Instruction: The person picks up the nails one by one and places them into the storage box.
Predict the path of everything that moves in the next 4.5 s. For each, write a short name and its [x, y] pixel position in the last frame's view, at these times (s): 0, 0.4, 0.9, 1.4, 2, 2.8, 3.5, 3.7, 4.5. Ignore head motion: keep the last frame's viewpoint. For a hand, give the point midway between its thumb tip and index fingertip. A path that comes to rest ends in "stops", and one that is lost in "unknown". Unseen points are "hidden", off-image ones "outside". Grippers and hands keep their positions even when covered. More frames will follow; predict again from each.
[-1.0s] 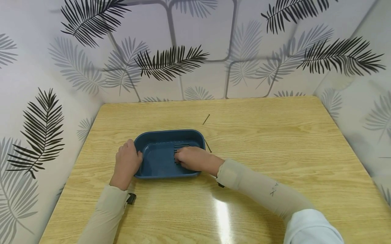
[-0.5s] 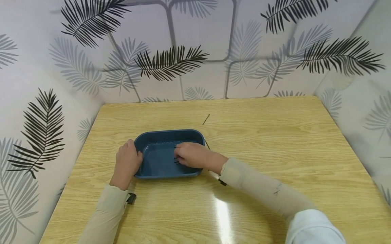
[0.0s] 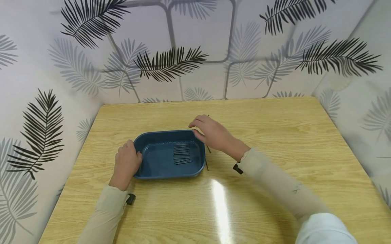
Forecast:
dark metal nail: [208, 148] [208, 148] [208, 148] [209, 148] [211, 150] [214, 149] [214, 147] [213, 147] [213, 137]
right hand: [192, 130] [206, 125] [210, 136] [209, 144] [211, 146] [214, 147] [214, 145] [212, 146] [213, 137]

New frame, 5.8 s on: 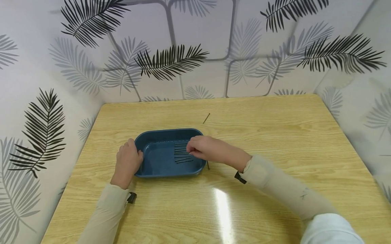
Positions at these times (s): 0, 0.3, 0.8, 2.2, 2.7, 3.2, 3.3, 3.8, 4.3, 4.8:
dark metal nail: [190, 152] [186, 158] [184, 162] [183, 169] stops
right hand: [192, 151] [188, 155] [186, 159] [184, 165] [184, 165] [183, 163] [183, 161] [190, 146] [209, 138] [215, 150]

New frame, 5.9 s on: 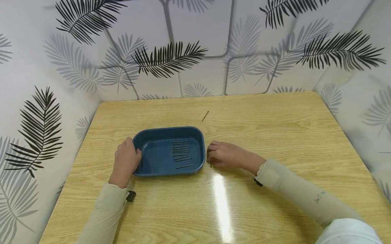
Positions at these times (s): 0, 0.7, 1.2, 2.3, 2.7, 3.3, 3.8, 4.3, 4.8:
dark metal nail: [211, 163] [215, 163] [216, 162] [217, 155] [218, 143] [203, 148] [188, 157] [182, 160] [181, 162]
right hand: [210, 159] [216, 159] [218, 159] [217, 153] [218, 143] [202, 147] [190, 154] [184, 158] [183, 158]

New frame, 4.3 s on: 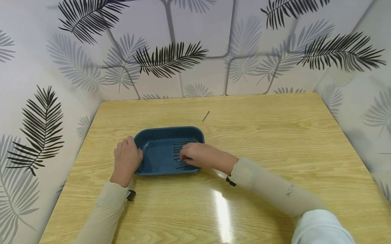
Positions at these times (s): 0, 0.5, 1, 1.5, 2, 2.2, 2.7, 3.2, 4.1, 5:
right hand: [185, 157] [184, 158] [183, 159] [183, 159] [183, 159] [183, 159] [181, 159] [180, 143] [206, 118] [205, 122]

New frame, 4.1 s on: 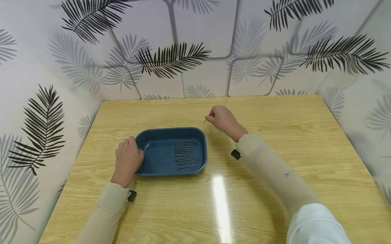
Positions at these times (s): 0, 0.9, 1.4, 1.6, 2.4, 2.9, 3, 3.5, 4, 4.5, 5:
dark metal nail: [206, 119] [207, 118] [207, 117] [209, 115] [207, 119] [209, 121] [209, 122] [209, 124] [209, 122] [207, 119] [195, 123]
right hand: [207, 119] [207, 123] [209, 121] [210, 120] [209, 122] [209, 123] [210, 124] [210, 126] [210, 124] [209, 121] [198, 125]

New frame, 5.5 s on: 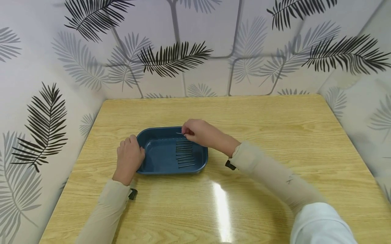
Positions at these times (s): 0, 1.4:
dark metal nail: [181, 134] [166, 166]
right hand: [186, 133] [171, 161]

